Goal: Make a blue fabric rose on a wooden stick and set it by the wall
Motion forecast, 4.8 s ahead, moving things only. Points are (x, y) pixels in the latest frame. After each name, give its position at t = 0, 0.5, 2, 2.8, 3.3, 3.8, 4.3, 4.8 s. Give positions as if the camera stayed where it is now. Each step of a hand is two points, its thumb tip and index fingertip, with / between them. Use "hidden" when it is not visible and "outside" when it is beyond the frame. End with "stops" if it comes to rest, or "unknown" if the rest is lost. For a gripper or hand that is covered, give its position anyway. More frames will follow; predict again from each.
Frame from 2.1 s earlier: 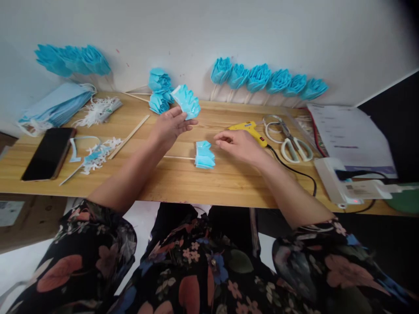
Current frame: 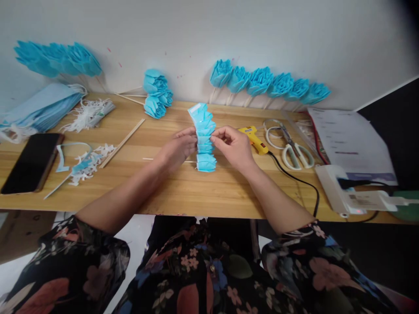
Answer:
pleated blue fabric strip: (203, 123) (201, 125) (206, 133) (208, 136) (207, 136) (207, 137) (208, 136) (205, 135)
left hand: (202, 138)/(206, 134) (206, 136)/(205, 133) (203, 135)/(201, 141) (206, 137)/(203, 144) (207, 140)/(201, 145) (208, 140)/(202, 146) (207, 140)/(203, 146) (203, 138)/(199, 144)
right hand: (211, 138)/(212, 139) (214, 132)/(215, 129) (209, 139)/(210, 144) (207, 140)/(214, 147) (206, 141)/(213, 146) (207, 141)/(213, 145) (211, 138)/(214, 144) (263, 140)/(262, 141)

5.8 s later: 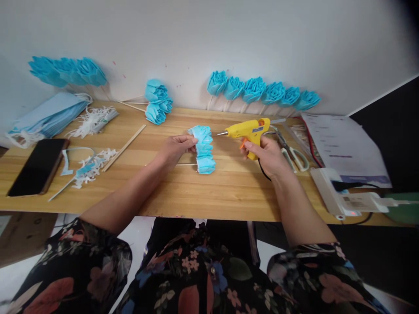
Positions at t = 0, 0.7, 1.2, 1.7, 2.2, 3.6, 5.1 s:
yellow hot glue gun: (248, 132) (238, 141) (236, 140) (235, 141) (237, 141) (247, 146) (247, 146)
right hand: (243, 142)/(242, 141) (232, 146)/(232, 144) (233, 147)/(232, 149) (232, 148)/(233, 155) (234, 148)/(234, 154) (230, 138)/(227, 136) (218, 132)/(211, 140)

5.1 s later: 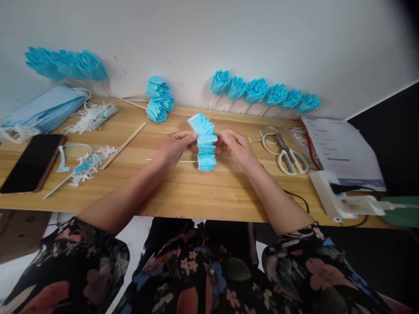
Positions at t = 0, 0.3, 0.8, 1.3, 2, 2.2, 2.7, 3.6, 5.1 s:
pleated blue fabric strip: (204, 129) (205, 130) (203, 132) (203, 142) (198, 145) (198, 144) (195, 144) (198, 143) (198, 140)
left hand: (201, 135)/(199, 142) (200, 136)/(198, 143) (186, 118)/(187, 134) (207, 136)/(205, 141) (201, 130)/(200, 135) (200, 133)/(200, 137) (199, 136)/(198, 138) (202, 135)/(202, 133) (205, 129)/(197, 135)
right hand: (221, 132)/(213, 140) (212, 140)/(215, 145) (212, 141)/(215, 145) (210, 144)/(211, 147) (208, 145)/(209, 150) (208, 146)/(208, 151) (206, 149)/(206, 155) (207, 158)/(206, 160) (209, 150)/(208, 153)

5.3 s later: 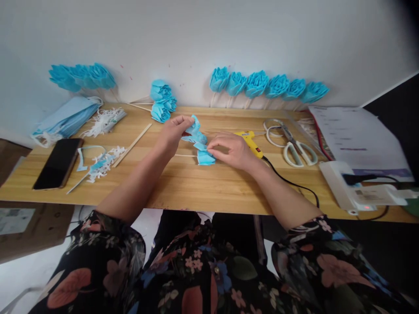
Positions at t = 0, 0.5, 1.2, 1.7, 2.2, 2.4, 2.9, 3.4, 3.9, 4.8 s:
pleated blue fabric strip: (196, 133) (203, 140) (213, 137) (210, 138) (208, 134) (209, 135) (207, 135) (213, 140) (217, 136) (216, 135)
left hand: (198, 119)/(192, 127) (211, 129)/(199, 142) (208, 131)/(205, 147) (210, 143)/(205, 150) (211, 135)/(202, 150) (213, 136)/(203, 151) (204, 138)/(210, 141) (213, 141)/(208, 144) (216, 139)/(212, 142) (213, 137)/(210, 143)
right hand: (208, 148)/(208, 151) (216, 134)/(210, 125) (221, 130)/(223, 132) (218, 133)/(219, 132) (214, 141)/(211, 136) (212, 142)/(213, 139) (217, 138)/(216, 136) (214, 136)/(216, 137) stops

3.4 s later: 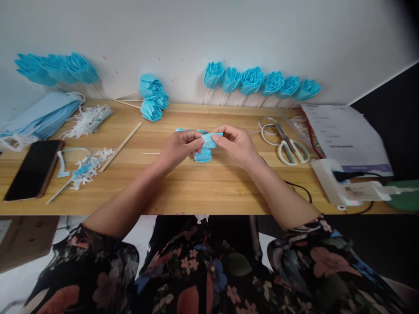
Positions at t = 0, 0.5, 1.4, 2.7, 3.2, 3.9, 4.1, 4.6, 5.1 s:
pleated blue fabric strip: (208, 140) (212, 136) (211, 135) (208, 137) (209, 136) (220, 127) (223, 124) (206, 140) (204, 135)
left hand: (208, 141)/(203, 145) (211, 139)/(206, 142) (208, 138)/(205, 143) (210, 140)/(202, 150) (211, 142)/(208, 148) (205, 141)/(210, 144) (201, 132)/(204, 134) (205, 134)/(199, 140) (201, 128)/(193, 140)
right hand: (209, 136)/(210, 137) (212, 133)/(215, 134) (211, 135)/(213, 137) (213, 137)/(212, 141) (213, 136)/(215, 141) (221, 123)/(225, 131) (222, 122)/(225, 130) (209, 136)/(207, 137) (215, 132)/(209, 123)

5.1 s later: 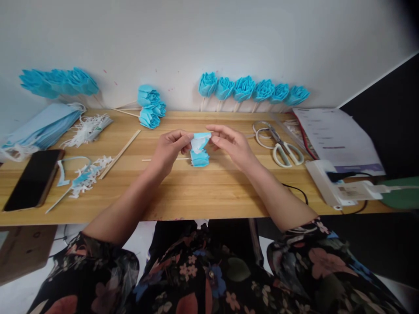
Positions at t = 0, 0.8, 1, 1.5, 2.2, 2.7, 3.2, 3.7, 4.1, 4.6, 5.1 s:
left hand: (197, 135)/(190, 145) (203, 141)/(196, 153) (202, 140)/(197, 152) (201, 140)/(197, 151) (202, 140)/(198, 154) (203, 137)/(199, 151) (205, 146)/(197, 153) (206, 145)/(198, 152) (205, 147)/(198, 155) (203, 145)/(198, 157) (199, 138)/(197, 152)
right hand: (210, 138)/(205, 129) (207, 141)/(209, 138) (206, 144)/(205, 142) (204, 144)/(203, 143) (209, 141)/(206, 143) (206, 145)/(199, 145) (206, 142)/(201, 138) (205, 143)/(202, 140) (205, 144)/(204, 143) (209, 142)/(205, 141) (209, 138)/(210, 137)

